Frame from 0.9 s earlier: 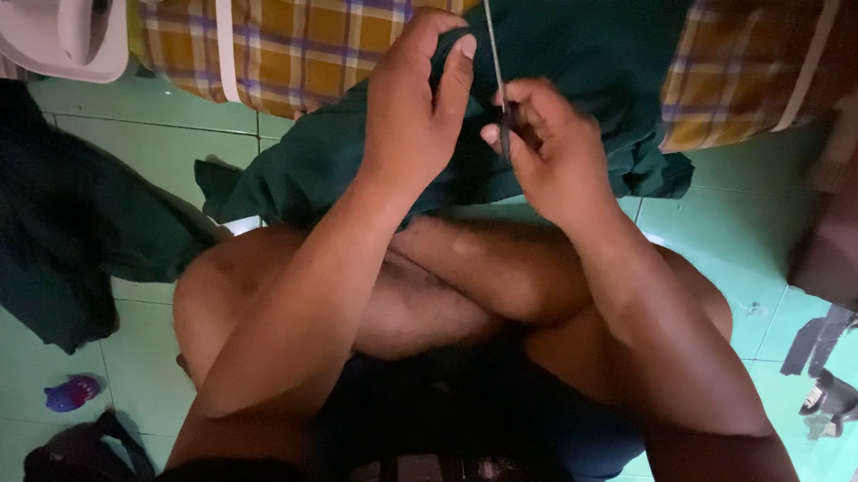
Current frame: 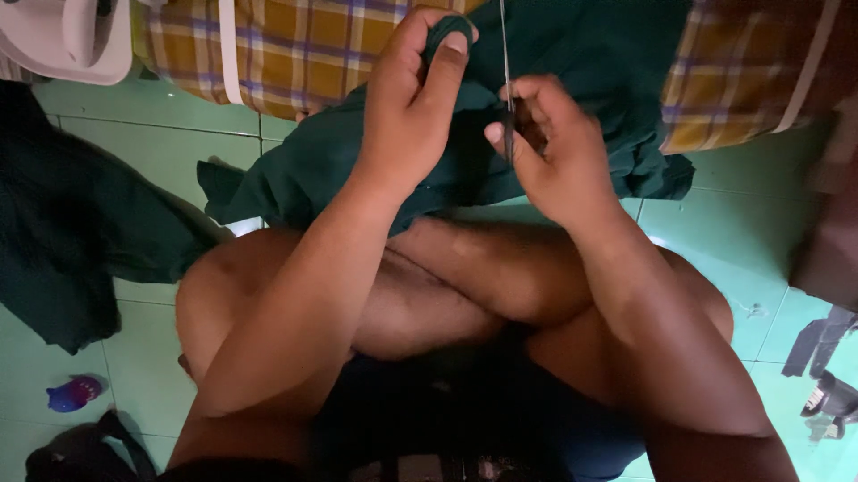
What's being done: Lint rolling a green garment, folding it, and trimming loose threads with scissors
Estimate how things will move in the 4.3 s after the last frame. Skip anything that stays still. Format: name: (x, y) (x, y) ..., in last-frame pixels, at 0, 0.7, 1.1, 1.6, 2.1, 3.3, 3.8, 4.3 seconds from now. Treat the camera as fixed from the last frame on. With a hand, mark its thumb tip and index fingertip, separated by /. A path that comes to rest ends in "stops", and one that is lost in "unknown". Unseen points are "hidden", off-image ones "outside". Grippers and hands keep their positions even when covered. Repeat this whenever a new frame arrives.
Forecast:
black-handled scissors: (508, 96) (498, 97) (495, 96) (495, 97) (501, 98) hidden (546, 67) (361, 37)
left hand: (454, 49)/(471, 34) (464, 50)/(465, 49) (467, 52)/(467, 59) (471, 56)/(472, 59) (464, 50)/(467, 51) (442, 34)/(439, 39) (496, 99)/(498, 61) (367, 62)/(377, 62)
right hand: (490, 131)/(504, 98) (483, 141)/(500, 105) (484, 141)/(501, 103) (485, 140)/(502, 100) (484, 136)/(498, 107) (739, 16)/(746, 14) (540, 93)/(568, 73) (505, 175)/(508, 156)

